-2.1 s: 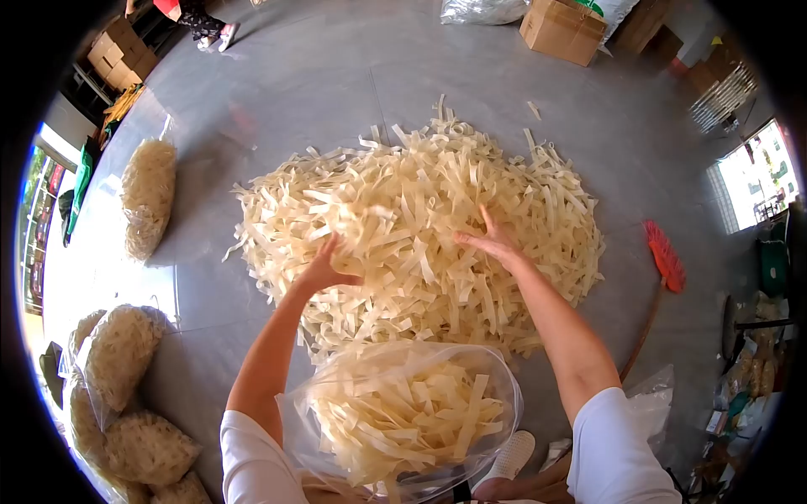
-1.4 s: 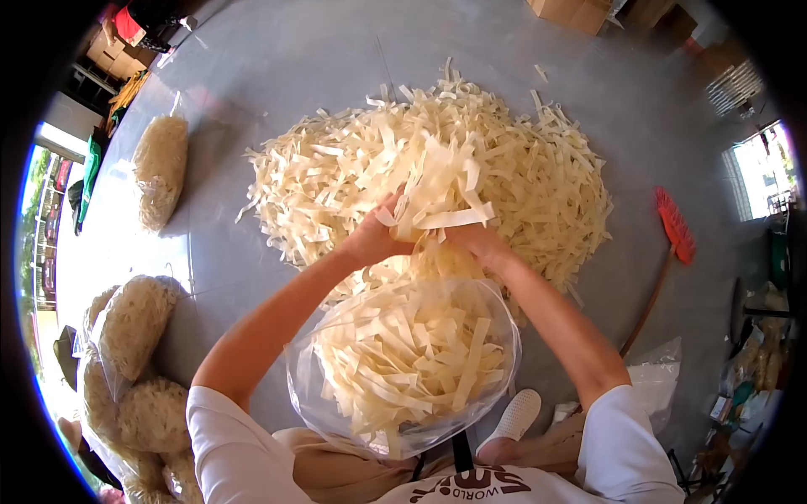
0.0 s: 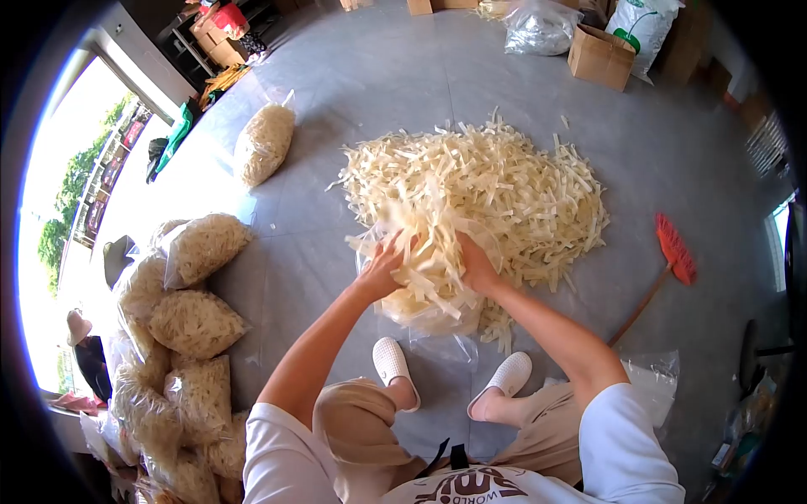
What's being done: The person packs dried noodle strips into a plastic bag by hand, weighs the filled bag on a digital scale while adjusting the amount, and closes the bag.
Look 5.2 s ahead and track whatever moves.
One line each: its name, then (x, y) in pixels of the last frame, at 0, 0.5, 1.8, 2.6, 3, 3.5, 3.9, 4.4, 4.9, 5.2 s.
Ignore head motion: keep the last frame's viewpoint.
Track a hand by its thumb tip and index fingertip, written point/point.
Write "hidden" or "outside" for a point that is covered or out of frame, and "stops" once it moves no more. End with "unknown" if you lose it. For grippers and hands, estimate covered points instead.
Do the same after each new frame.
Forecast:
clear plastic bag of noodle strips: (426, 297) (428, 274) (389, 263) stops
left hand: (408, 285)/(419, 238) (362, 250)/(359, 248) (293, 258)/(300, 268) (388, 300)/(384, 280) (452, 369)/(442, 372) (467, 345)/(464, 351) (482, 313)/(467, 318) (478, 289)/(492, 295) (480, 288)/(480, 300) (499, 283)/(470, 288)
right hand: (441, 268)/(448, 231) (481, 249)/(479, 223) (471, 217)/(473, 228) (512, 226)/(515, 233) (534, 298)/(541, 287) (490, 327)/(496, 327) (484, 244)/(487, 224) (465, 270)/(459, 243) (558, 230)/(581, 219) (519, 250)/(536, 239)

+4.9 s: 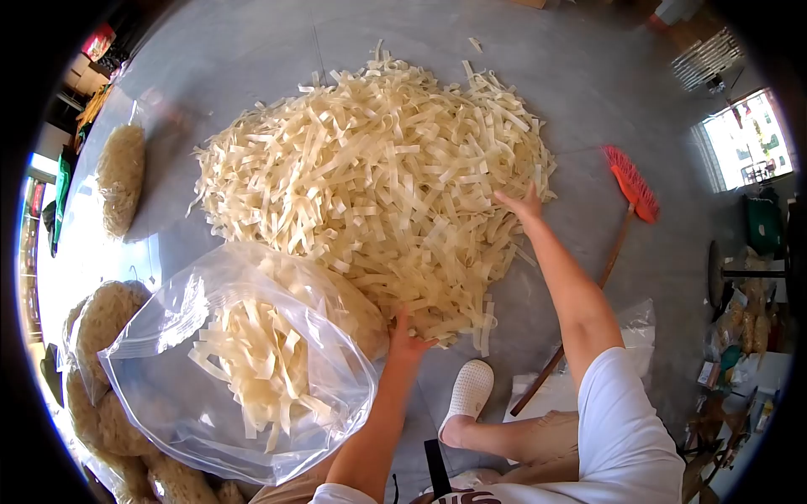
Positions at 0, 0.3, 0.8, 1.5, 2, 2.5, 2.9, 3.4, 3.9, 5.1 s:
red broom with wooden handle: (627, 219) (627, 219) (627, 219) (627, 219) (627, 219) (627, 219) (627, 219) (627, 219) (626, 226) (624, 188)
handful of dried noodle strips: hidden (435, 268) (420, 262) hidden (237, 406) hidden hidden hidden hidden hidden
left hand: (402, 305)/(406, 308) (427, 294)/(389, 300) (433, 300)/(404, 285) unknown
right hand: (494, 194)/(524, 173) (446, 242)/(465, 213) (436, 273)/(448, 250) unknown

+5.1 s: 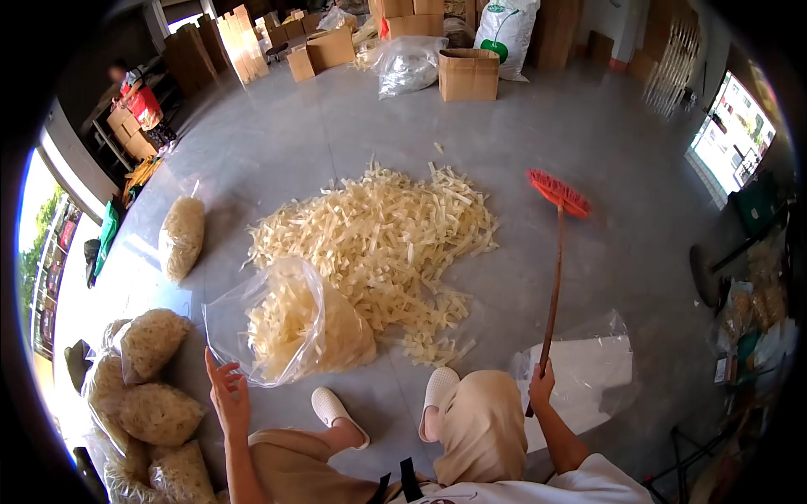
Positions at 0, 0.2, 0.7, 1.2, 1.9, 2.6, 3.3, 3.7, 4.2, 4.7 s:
red broom with wooden handle: (560, 224) (508, 182) (458, 167) (462, 254) (492, 244) (505, 308) (419, 204) (401, 167) (421, 228) (457, 246)
large pile of dried noodle strips: (376, 242) (376, 242) (376, 242) (378, 265) (388, 294) (391, 284) (370, 267) (370, 267) (372, 272) (382, 273)
left hand: (240, 381)/(206, 348) (246, 379)/(214, 344) (240, 381)/(207, 351) (251, 385)/(221, 352) (261, 392)/(234, 357) (270, 383)/(252, 345) (264, 394)/(240, 355) (262, 394)/(237, 355) (263, 392)/(237, 353) (267, 389)/(247, 350)
right hand: (539, 364)/(544, 356) (516, 312)/(524, 301) (484, 238)/(487, 232) (535, 418)/(542, 393) (549, 435)/(559, 412) (546, 493)/(558, 471) (506, 374)/(508, 348) (429, 247)/(433, 223) (505, 376)/(503, 345) (558, 453)/(561, 431)

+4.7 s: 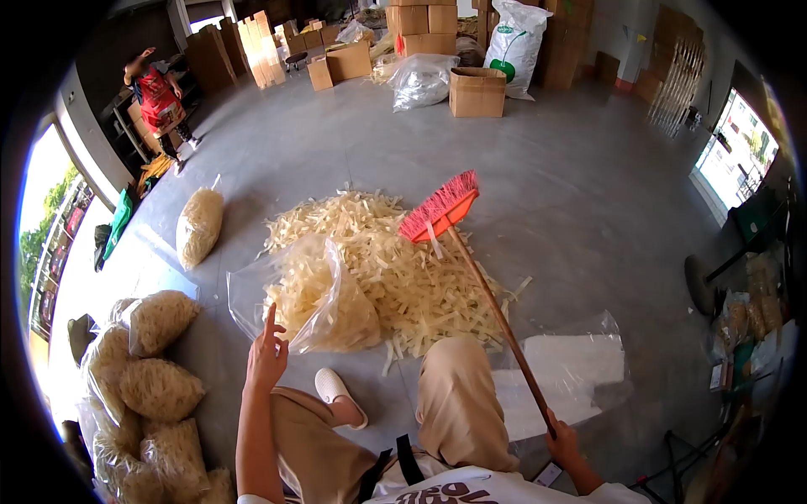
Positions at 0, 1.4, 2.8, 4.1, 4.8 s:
red broom with wooden handle: (459, 243) (589, 280) stops
handful of dried noodle strips: hidden hidden hidden (424, 287) (401, 207)
left hand: (282, 344)/(270, 304) (393, 358)/(393, 338) (420, 457)/(421, 461) (427, 302)/(419, 299) (397, 235)/(391, 212)
right hand: (549, 434)/(552, 410) (528, 399)/(547, 377) (438, 357)/(434, 334) (431, 288)/(442, 282) (405, 219)/(416, 196)

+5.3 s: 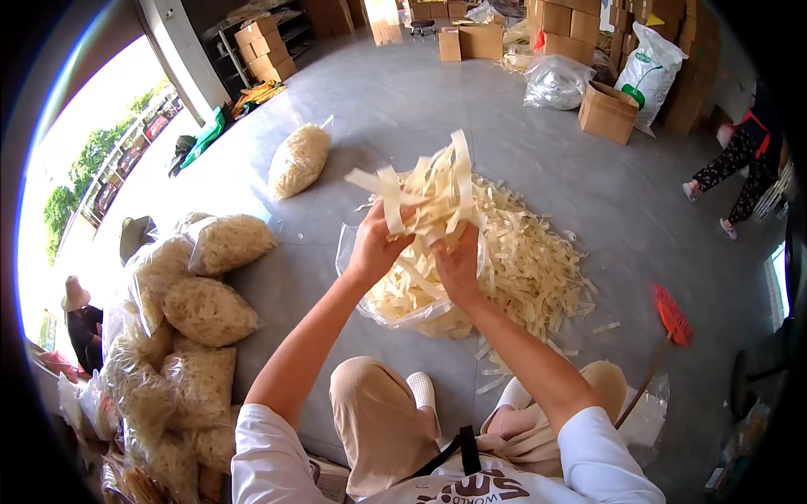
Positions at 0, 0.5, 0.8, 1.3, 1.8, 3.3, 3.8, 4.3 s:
clear plastic bag of noodle strips: (406, 290) (406, 290) (406, 290) (419, 264) (417, 271) (405, 276) stops
handful of dried noodle strips: (429, 195) (432, 265) (420, 267) hidden hidden hidden hidden hidden
left hand: (413, 235)/(421, 206) (396, 294)/(421, 268) (377, 241)/(386, 217) (366, 209)/(362, 207) (353, 279)/(344, 283) (486, 385)/(461, 392) (500, 321)/(486, 318) (488, 285)/(465, 299)
right hand: (432, 239)/(454, 206) (444, 277)/(455, 255) (446, 271)/(451, 248) (452, 248)/(447, 249) (478, 266)/(485, 263) (563, 363)/(577, 377) (507, 323)/(524, 309) (538, 250)/(565, 238)

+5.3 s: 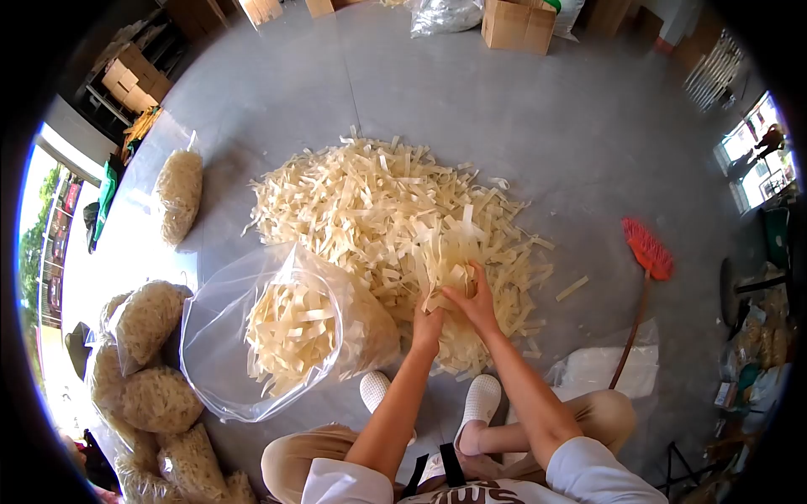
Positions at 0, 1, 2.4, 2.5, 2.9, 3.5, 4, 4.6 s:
handful of dried noodle strips: (450, 262) (136, 265) hidden hidden hidden hidden hidden hidden
left hand: (443, 301)/(433, 283) (173, 353)/(144, 291) (197, 280)/(198, 281) (194, 281)/(189, 273) (403, 364)/(410, 339) (435, 388)/(400, 394) (462, 351)/(416, 341) (475, 339)/(444, 322)
right hand: (443, 290)/(464, 260) (154, 358)/(174, 271) (341, 284)/(362, 293) (339, 293)/(358, 299) (479, 275)/(487, 255) (543, 305)/(569, 309) (525, 304)/(544, 305) (475, 313)/(492, 300)

